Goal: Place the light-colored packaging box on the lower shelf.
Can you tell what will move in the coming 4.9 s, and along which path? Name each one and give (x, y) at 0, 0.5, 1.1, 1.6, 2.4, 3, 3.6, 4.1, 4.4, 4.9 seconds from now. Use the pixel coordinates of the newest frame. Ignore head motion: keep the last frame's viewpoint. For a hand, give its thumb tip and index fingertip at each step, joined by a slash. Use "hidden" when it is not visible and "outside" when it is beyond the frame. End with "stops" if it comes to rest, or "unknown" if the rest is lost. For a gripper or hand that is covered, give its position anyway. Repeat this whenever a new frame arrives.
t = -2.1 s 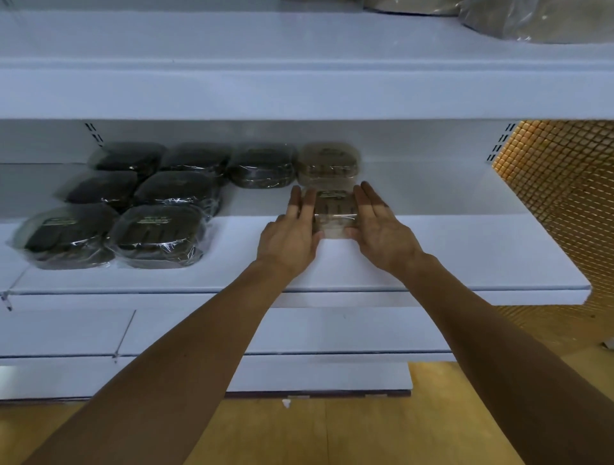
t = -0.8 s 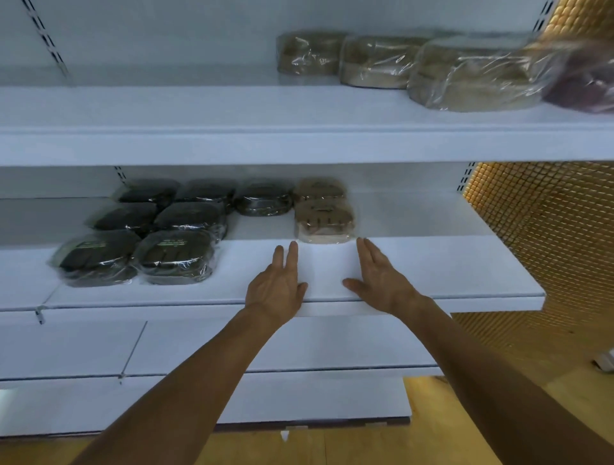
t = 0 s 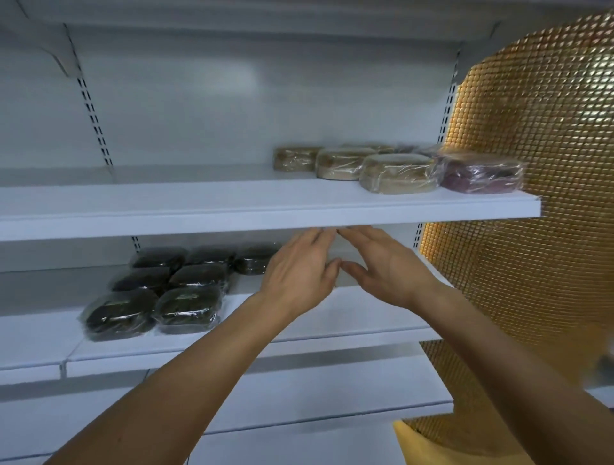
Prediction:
beige plastic-wrapped soap box: (400, 174) (400, 174) (392, 176) (388, 179) (346, 202) (315, 275) (313, 322) (309, 312) (309, 297) (309, 296)
left hand: (336, 256)/(334, 223) (380, 192)/(375, 166) (394, 184)/(383, 147) (398, 190)/(377, 161) (343, 225)/(319, 168) (307, 305)/(283, 245) (304, 343)/(287, 298) (297, 331)/(285, 294) (298, 316)/(286, 283) (298, 322)/(284, 280)
right hand: (342, 259)/(338, 223) (400, 195)/(395, 166) (409, 187)/(416, 149) (400, 193)/(417, 156) (360, 227)/(375, 168) (325, 303)/(335, 243) (323, 338)/(329, 295) (319, 322)/(323, 289) (317, 311)/(321, 280) (314, 312)/(329, 272)

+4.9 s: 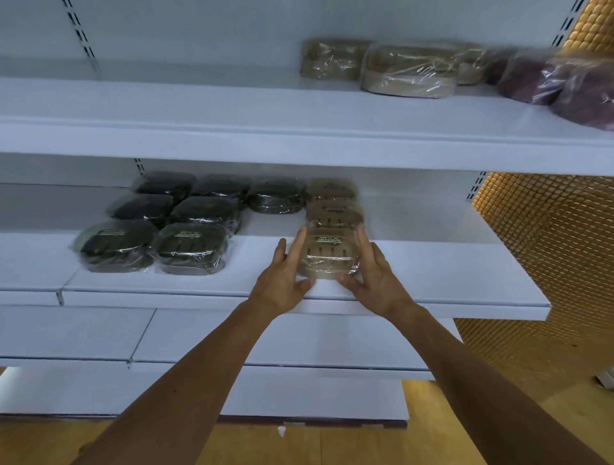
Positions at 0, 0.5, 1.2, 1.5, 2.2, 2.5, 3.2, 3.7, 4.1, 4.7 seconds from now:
beige plastic-wrapped soap box: (410, 70) (410, 70) (410, 70) (410, 70) (410, 70) (420, 69) (426, 74) (443, 97) (471, 141) (451, 252)
left hand: (314, 280)/(301, 229) (322, 299)/(308, 245) (374, 253)/(354, 175) (396, 196)/(383, 116) (412, 90)/(379, 46) (413, 85)/(390, 28) (430, 98)/(397, 50) (443, 130)/(411, 54) (457, 191)/(440, 72) (443, 293)/(420, 210)
right hand: (334, 273)/(359, 226) (351, 296)/(367, 254) (372, 249)/(388, 179) (412, 199)/(420, 132) (456, 98)/(475, 46) (438, 92)/(461, 34) (439, 103)/(463, 56) (463, 127)/(489, 57) (489, 191)/(530, 78) (472, 293)/(497, 210)

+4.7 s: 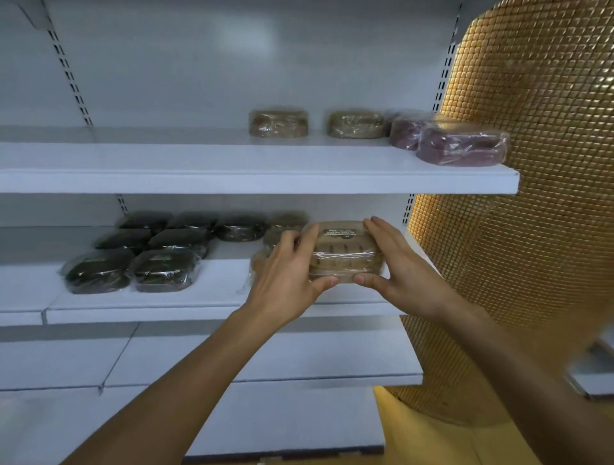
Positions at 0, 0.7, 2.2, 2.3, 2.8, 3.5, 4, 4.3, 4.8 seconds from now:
beige plastic-wrapped soap box: (343, 249) (358, 286) (345, 241) (344, 241) (338, 235) (334, 227) stops
left hand: (336, 277)/(317, 221) (352, 301)/(339, 263) (332, 252)/(328, 224) (331, 251)/(328, 223) (329, 245)/(326, 222) (321, 242)/(318, 216) (325, 245)/(320, 214) (330, 247)/(321, 217) (339, 253)/(328, 220)
right hand: (356, 275)/(367, 219) (370, 299)/(373, 262) (361, 255)/(360, 230) (361, 255)/(358, 232) (353, 247)/(354, 226) (351, 240)/(350, 218) (349, 244)/(350, 217) (349, 254)/(357, 227) (357, 251)/(362, 222)

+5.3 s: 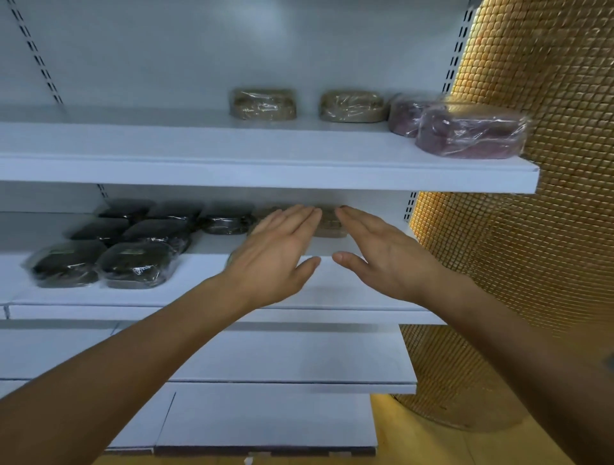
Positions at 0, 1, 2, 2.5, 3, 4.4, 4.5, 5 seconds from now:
beige plastic-wrapped soap box: (263, 104) (263, 104) (267, 100) (268, 104) (271, 105) (277, 191) (285, 209) (322, 257)
left hand: (317, 255)/(315, 206) (254, 145)/(249, 124) (268, 108)/(252, 81) (270, 115)/(252, 85) (275, 122)/(258, 86) (279, 221)/(252, 141) (285, 239)/(260, 160) (321, 282)/(305, 224)
right hand: (335, 249)/(338, 203) (287, 153)/(294, 125) (272, 111)/(280, 86) (271, 118)/(284, 87) (266, 119)/(290, 96) (281, 230)/(309, 139) (290, 247)/(313, 161) (329, 284)/(342, 224)

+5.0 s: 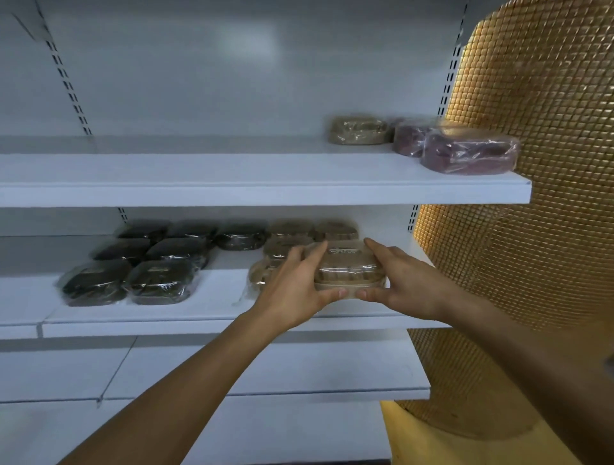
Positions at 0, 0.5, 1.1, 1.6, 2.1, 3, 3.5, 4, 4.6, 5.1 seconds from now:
beige plastic-wrapped soap box: (347, 266) (357, 290) (350, 270) (342, 256) (342, 252) stops
left hand: (347, 288)/(329, 237) (356, 309)/(341, 271) (342, 280)/(335, 248) (334, 268)/(329, 239) (329, 266)/(327, 234) (342, 264)/(335, 226) (335, 210)/(336, 189) (344, 156)/(338, 131) (349, 144)/(343, 113) (352, 142)/(343, 121)
right hand: (355, 289)/(362, 236) (365, 309)/(371, 267) (358, 288)/(365, 252) (354, 274)/(358, 240) (351, 267)/(356, 233) (356, 265)/(357, 227) (365, 208)/(359, 192) (369, 166)/(372, 142) (356, 145)/(362, 119) (350, 144)/(364, 117)

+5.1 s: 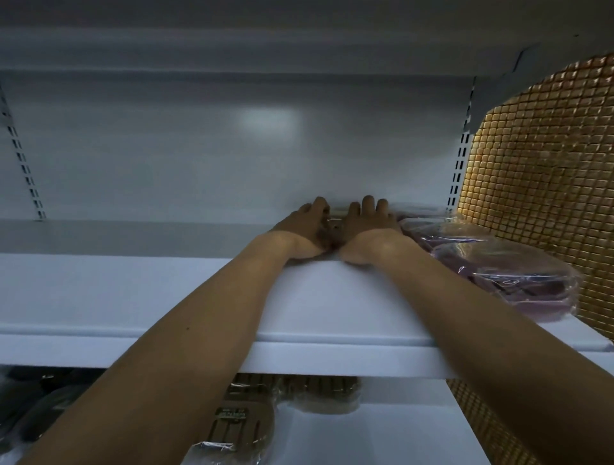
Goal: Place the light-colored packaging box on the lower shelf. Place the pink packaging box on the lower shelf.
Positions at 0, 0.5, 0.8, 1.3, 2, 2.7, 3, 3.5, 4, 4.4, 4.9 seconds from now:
beige plastic-wrapped soap box: (337, 225) (329, 236) (324, 263) (304, 356) outside outside outside (310, 449) outside stops
left hand: (337, 241)/(328, 214) (328, 261)/(314, 223) (322, 291)/(304, 236) (305, 390)/(280, 260) outside/(262, 448) outside/(297, 447) outside/(298, 422) (304, 461)/(294, 393) outside/(293, 414) outside/(322, 426) outside/(427, 356)
right hand: (335, 243)/(355, 209) (335, 256)/(356, 213) (323, 292)/(352, 236) (312, 404)/(347, 272) outside/(332, 460) outside/(345, 456) outside/(342, 426) (325, 463)/(336, 400) outside/(339, 411) outside/(362, 437) (451, 456)/(446, 355)

